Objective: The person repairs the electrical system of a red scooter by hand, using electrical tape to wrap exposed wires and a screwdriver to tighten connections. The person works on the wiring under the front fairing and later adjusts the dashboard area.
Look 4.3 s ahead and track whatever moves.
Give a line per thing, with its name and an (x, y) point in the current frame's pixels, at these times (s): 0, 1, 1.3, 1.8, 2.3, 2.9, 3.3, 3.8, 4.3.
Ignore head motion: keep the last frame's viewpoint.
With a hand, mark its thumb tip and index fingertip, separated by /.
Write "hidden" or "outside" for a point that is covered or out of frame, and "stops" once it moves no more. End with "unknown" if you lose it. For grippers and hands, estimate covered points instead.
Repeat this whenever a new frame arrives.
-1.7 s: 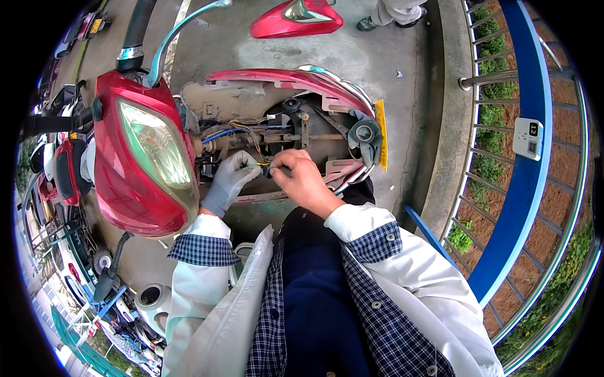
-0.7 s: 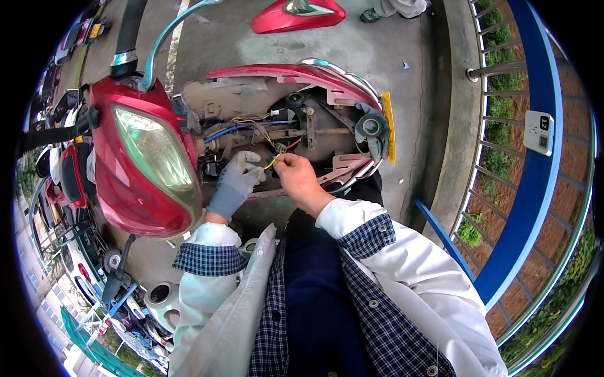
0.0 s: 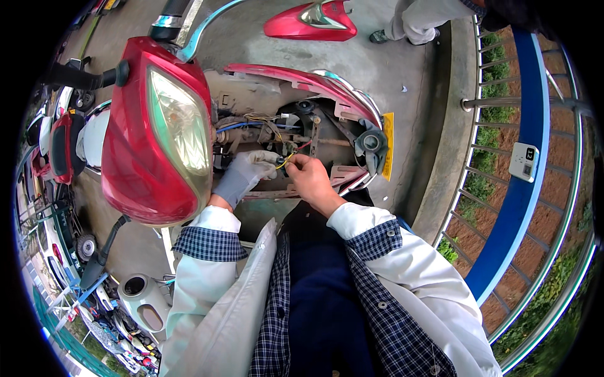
yellow and red spliced wire: (285, 161) (292, 165) (289, 167) (282, 162) (281, 154) (285, 154) (285, 148) (283, 156) (285, 157)
strip of black electrical tape: (280, 161) (292, 178) (282, 174) (267, 145) (272, 157) (274, 162) (278, 162) stops
left hand: (273, 167)/(278, 160) (280, 174)/(287, 166) (282, 178)/(286, 169) (276, 164)/(275, 171) (278, 160)/(274, 165) (271, 164)/(264, 159) (279, 167)/(279, 159) (280, 172)/(279, 169) (276, 168)/(278, 158)
right hand: (288, 165)/(286, 166) (293, 170)/(291, 180) (292, 163)/(289, 174) (290, 156)/(284, 155) (296, 160)/(298, 160) (300, 155)/(299, 152) (305, 153)/(301, 154) (299, 159)/(296, 155) (302, 159)/(296, 154)

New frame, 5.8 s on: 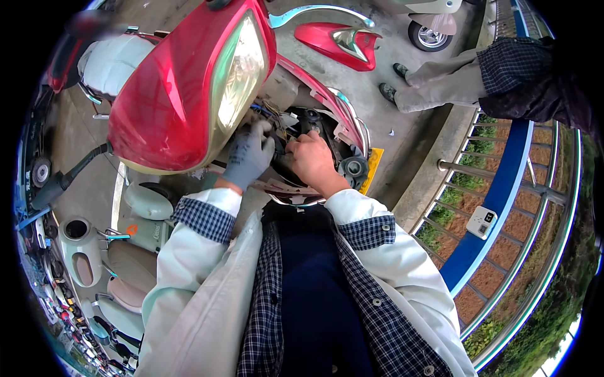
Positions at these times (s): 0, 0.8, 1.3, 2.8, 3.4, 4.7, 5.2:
left hand: (270, 142)/(268, 127) (265, 164)/(270, 158) (266, 158)/(274, 146) (263, 159)/(268, 151) (274, 152)/(274, 153) (266, 151)/(273, 151) (265, 157)/(268, 141)
right hand: (295, 157)/(291, 155) (293, 158)/(284, 149) (294, 157)/(284, 151) (293, 159)/(285, 152) (294, 158)/(287, 149) (273, 163)/(272, 166) (286, 153)/(282, 151)

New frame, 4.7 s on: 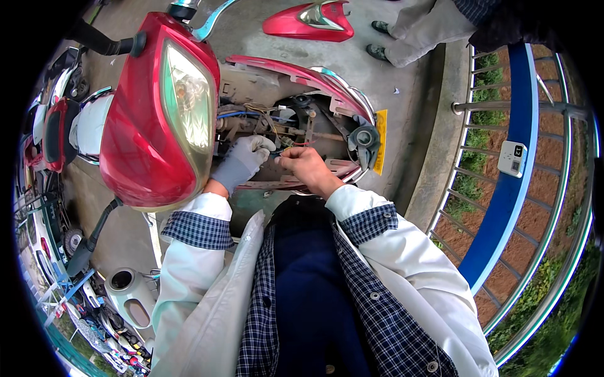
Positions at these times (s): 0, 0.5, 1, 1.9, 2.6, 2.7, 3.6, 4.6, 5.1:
left hand: (267, 152)/(274, 149) (268, 158)/(265, 141) (267, 156)/(266, 135) (273, 152)/(270, 153) (271, 149)/(270, 150) (272, 147)/(272, 151) (275, 156)/(274, 152) (264, 174)/(265, 157) (252, 163)/(257, 151)
right hand: (277, 161)/(278, 163) (287, 147)/(283, 146) (274, 146)/(275, 152) (287, 149)/(281, 151) (292, 146)/(288, 148) (291, 151)/(286, 152) (284, 146)/(285, 152) (276, 153)/(274, 163) (299, 152)/(296, 152)

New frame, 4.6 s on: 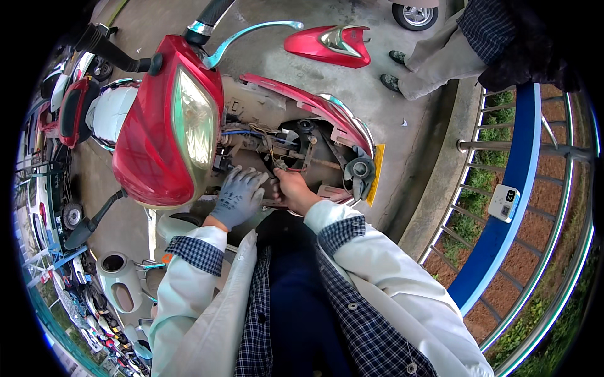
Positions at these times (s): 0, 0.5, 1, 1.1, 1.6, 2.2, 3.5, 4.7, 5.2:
yellow and red spliced wire: (283, 169) (283, 172) (259, 156) (258, 157) (261, 160) (258, 167) (247, 177) (255, 174) (254, 170)
left hand: (261, 190)/(264, 175) (251, 178)/(257, 168) (257, 158)/(259, 155) (259, 160)/(261, 157) (265, 166)/(265, 161) (273, 171)/(270, 164) (274, 179)/(267, 175) (273, 175)/(270, 166) (272, 175)/(267, 167)
right hand: (276, 171)/(273, 181) (298, 174)/(295, 173) (276, 161)/(276, 157) (271, 164)/(273, 160) (271, 165)/(276, 164) (277, 171)/(279, 163) (288, 176)/(279, 166) (283, 165)/(281, 174) (282, 178)/(280, 172)

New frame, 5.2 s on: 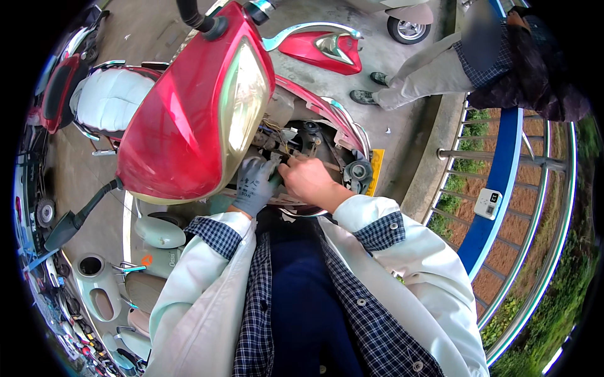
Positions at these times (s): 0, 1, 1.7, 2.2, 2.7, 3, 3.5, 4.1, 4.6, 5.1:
roll of black electrical tape: (358, 172) (358, 172) (349, 167) (324, 171) (323, 181) (314, 181) (315, 181) (333, 170) (343, 160) (313, 187)
left hand: (279, 174)/(275, 165) (274, 181)/(269, 177) (279, 177)/(272, 158) (323, 190)/(315, 170) (323, 206)/(325, 184) (313, 202)/(314, 183) (314, 203)/(314, 182) (331, 198)/(330, 176) (325, 203)/(331, 168) (326, 209)/(308, 188)
right hand: (291, 177)/(288, 170) (280, 177)/(281, 186) (348, 177)/(354, 171) (357, 192)/(362, 170) (343, 199)/(345, 187) (343, 197)/(345, 187) (341, 222)/(343, 214) (363, 181)/(357, 182) (342, 192)/(338, 177) (336, 202)/(338, 187)

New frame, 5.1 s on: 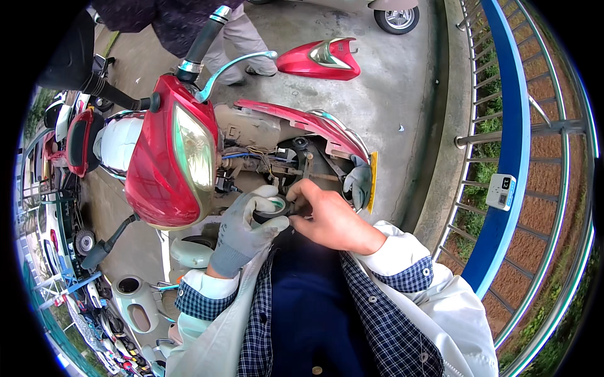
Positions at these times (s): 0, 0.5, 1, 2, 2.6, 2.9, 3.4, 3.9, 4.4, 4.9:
roll of black electrical tape: (271, 206) (266, 208) (254, 215) (287, 227) (345, 185) (359, 174) stops
strip of black electrical tape: hidden hidden (308, 206) (308, 218) (349, 209) (363, 206) (297, 193) (279, 181) (276, 190) (256, 197)
left hand: (285, 225)/(273, 207) (269, 226)/(263, 215) (246, 223)/(247, 224) (301, 241)/(294, 232) (358, 196)/(355, 184) (351, 205)/(352, 196) (292, 211)/(290, 189) (277, 192)/(274, 182) (274, 203)/(270, 197) (257, 204)/(263, 202)
right hand: (295, 217)/(296, 203) (310, 214)/(312, 206) (355, 196)/(350, 191) (316, 224)/(314, 231) (427, 196)/(422, 212) (360, 207)/(367, 217) (305, 191)/(307, 186) (311, 171)/(291, 171) (281, 187)/(276, 189) (297, 182)/(292, 180)

